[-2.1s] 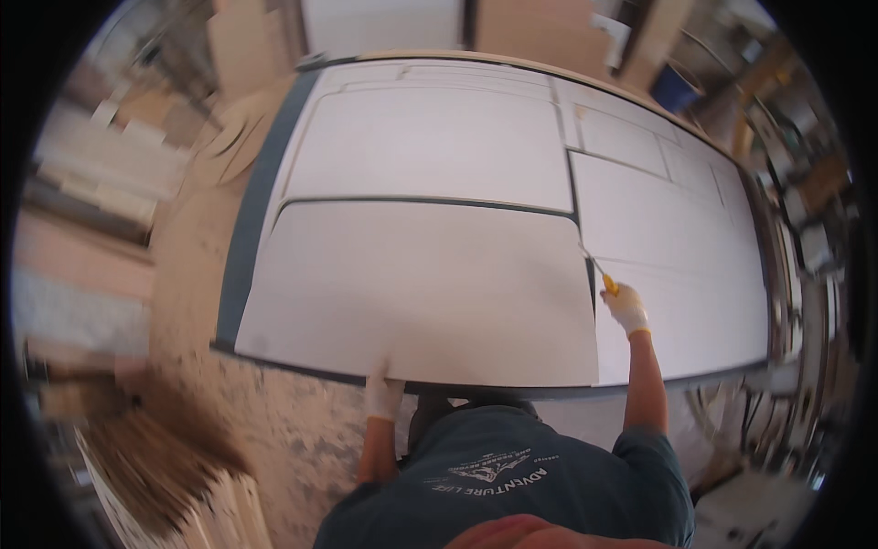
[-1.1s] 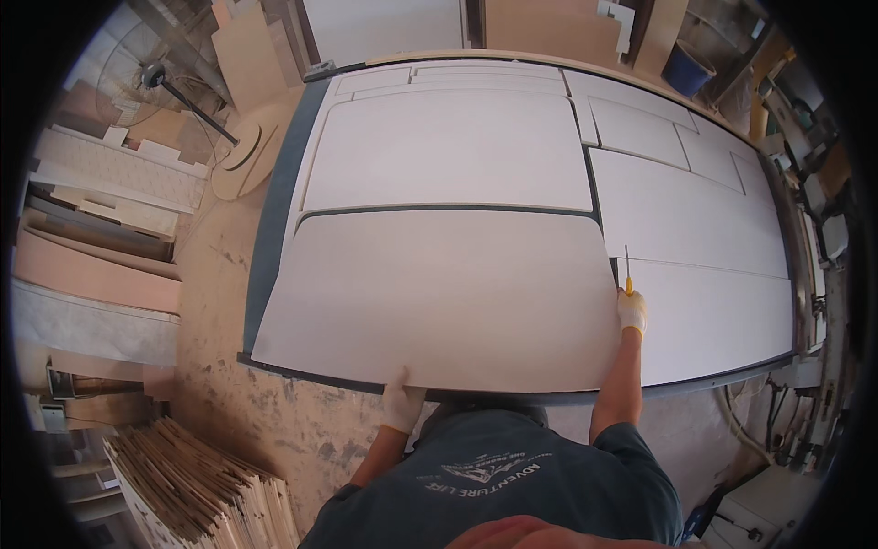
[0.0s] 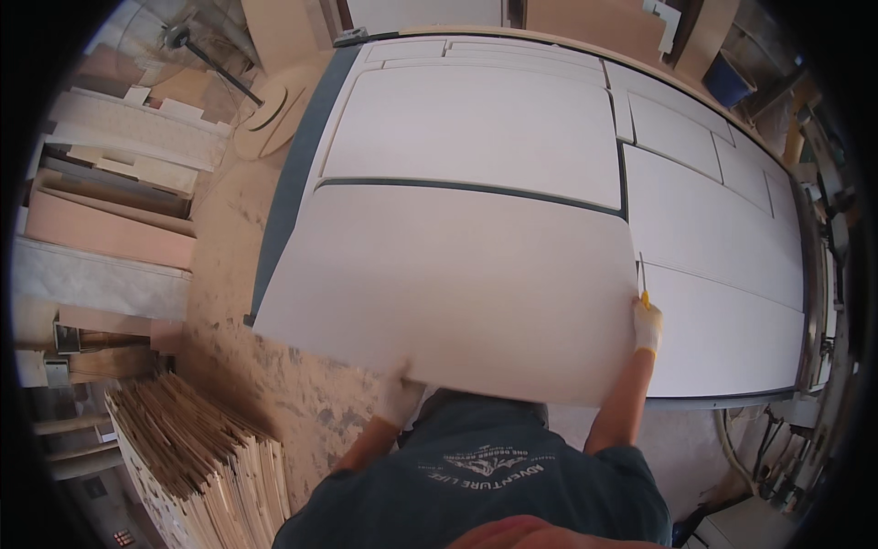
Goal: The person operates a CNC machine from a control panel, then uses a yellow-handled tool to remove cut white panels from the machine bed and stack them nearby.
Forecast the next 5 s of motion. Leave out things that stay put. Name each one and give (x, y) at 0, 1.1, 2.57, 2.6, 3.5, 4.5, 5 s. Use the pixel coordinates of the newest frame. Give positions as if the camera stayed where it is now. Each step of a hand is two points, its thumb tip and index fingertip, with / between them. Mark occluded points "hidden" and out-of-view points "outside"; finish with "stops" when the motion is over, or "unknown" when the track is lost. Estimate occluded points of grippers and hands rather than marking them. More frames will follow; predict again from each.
large white cut panel: (460, 285) (490, 144) (474, 120) (474, 120) (474, 120) hidden hidden
yellow air blow gun with hose: (645, 299) (650, 166) (556, 265) (545, 289) (667, 520) outside (718, 530)
left hand: (410, 361)/(418, 346) (424, 185)/(440, 191) (380, 284)/(386, 282) (379, 283)/(385, 281) (645, 478)/(646, 470) outside/(691, 543) (714, 536)/(717, 525)
right hand: (637, 295)/(638, 306) (643, 166)/(650, 182) (560, 263)/(567, 265) (545, 298)/(550, 296) (666, 517)/(660, 522) outside outside/(678, 548)

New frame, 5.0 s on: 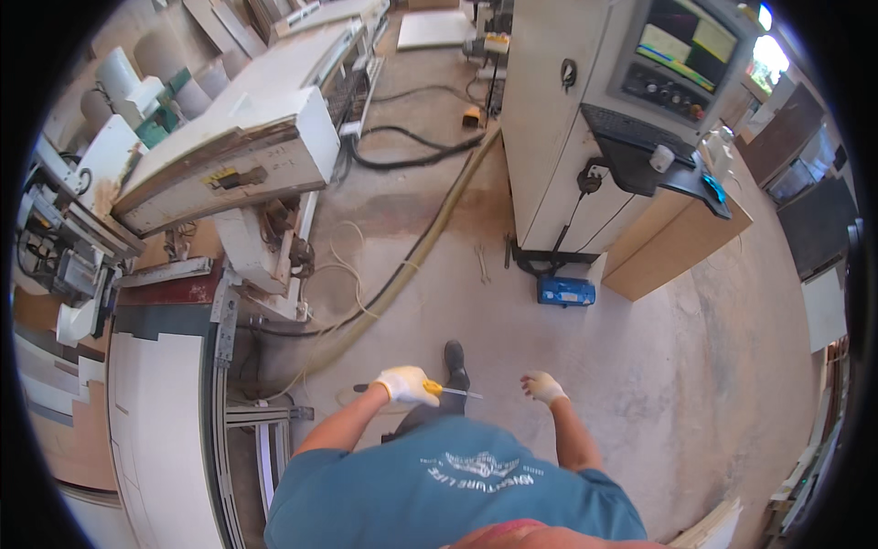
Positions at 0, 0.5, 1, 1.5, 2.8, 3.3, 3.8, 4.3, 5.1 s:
yellow air blow gun with hose: (431, 388) (403, 249) (412, 126) (258, 188) (264, 176) (335, 92) (331, 63) (329, 58) (349, 38)
left hand: (437, 403)/(420, 396) (412, 258)/(407, 261) (422, 132)/(413, 137) (261, 180)/(270, 178) (268, 174)/(272, 174) (345, 89)/(347, 93) (336, 61)/(339, 63) (326, 60)/(330, 60) (348, 38)/(351, 36)
right hand: (526, 384)/(522, 384) (455, 233)/(453, 236) (403, 104)/(397, 112) (396, 113)/(397, 114) (424, 89)/(428, 91) (418, 61)/(421, 64) (423, 48)/(426, 51) (352, 31)/(355, 32) (344, 36)/(347, 39)

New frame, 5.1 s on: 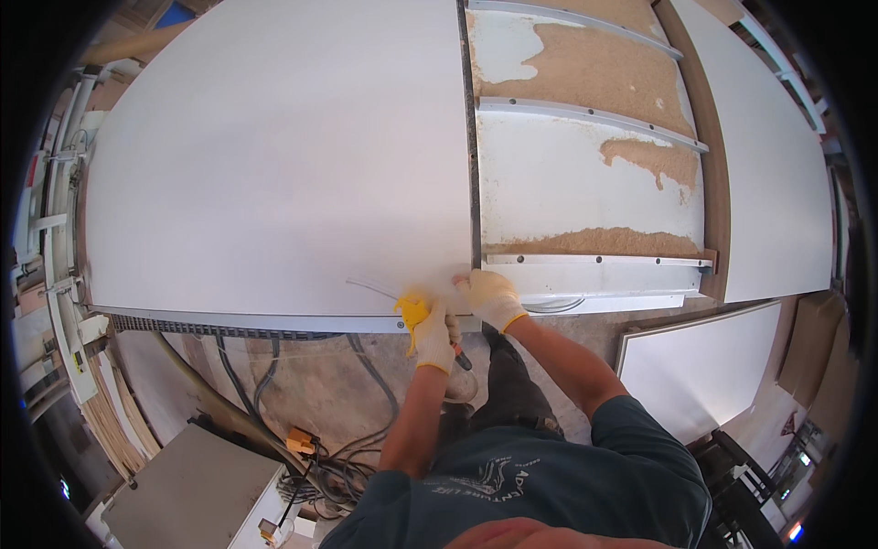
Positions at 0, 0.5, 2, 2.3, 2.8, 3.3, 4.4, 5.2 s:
yellow air blow gun with hose: (413, 310) (405, 314) (266, 435) (236, 446) (181, 424) (129, 371) (117, 318) (143, 418)
left hand: (440, 298)/(443, 312) (433, 298)/(437, 311) (266, 438)/(269, 432) (234, 456)/(239, 457) (176, 428)/(180, 423) (128, 366)/(131, 366) (118, 323)/(121, 325) (140, 417)/(144, 416)
right hand: (456, 279)/(466, 283) (455, 285)/(460, 286) (405, 373)/(416, 369) (317, 336)/(324, 331) (156, 405)/(162, 398) (130, 302)/(131, 306) (146, 274)/(149, 275) (129, 386)/(131, 387)

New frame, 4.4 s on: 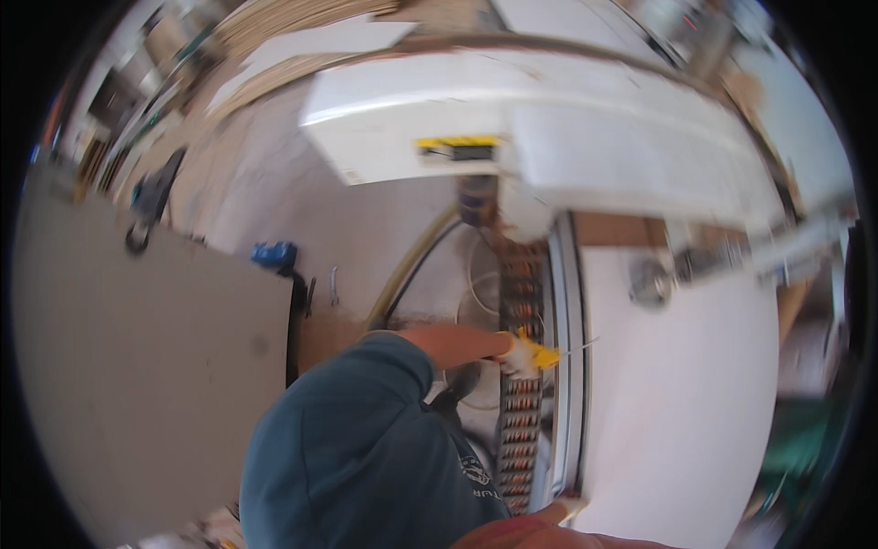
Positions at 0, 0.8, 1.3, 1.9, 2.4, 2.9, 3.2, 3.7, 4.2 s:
yellow air blow gun with hose: (540, 355) (281, 228) (248, 188) (96, 134) (66, 249) hidden hidden hidden (96, 152)
black smartphone: hidden hidden hidden hidden hidden (135, 230) (136, 227) (130, 224) (132, 157)
left hand: (533, 377)/(526, 379) (282, 232)/(286, 238) (251, 176)/(253, 182) (93, 135)/(86, 144) (63, 250)/(48, 266) (140, 85)/(142, 81) (184, 57)/(190, 54) (137, 149)/(137, 154) (139, 156)/(140, 163)
right hand: (588, 498)/(584, 492) (341, 175)/(339, 180) (288, 120)/(290, 123) (232, 154)/(236, 156) (172, 173)/(175, 174) (124, 238)/(124, 242) (138, 238)/(137, 245) (134, 226)/(132, 231) (136, 158)/(131, 164)

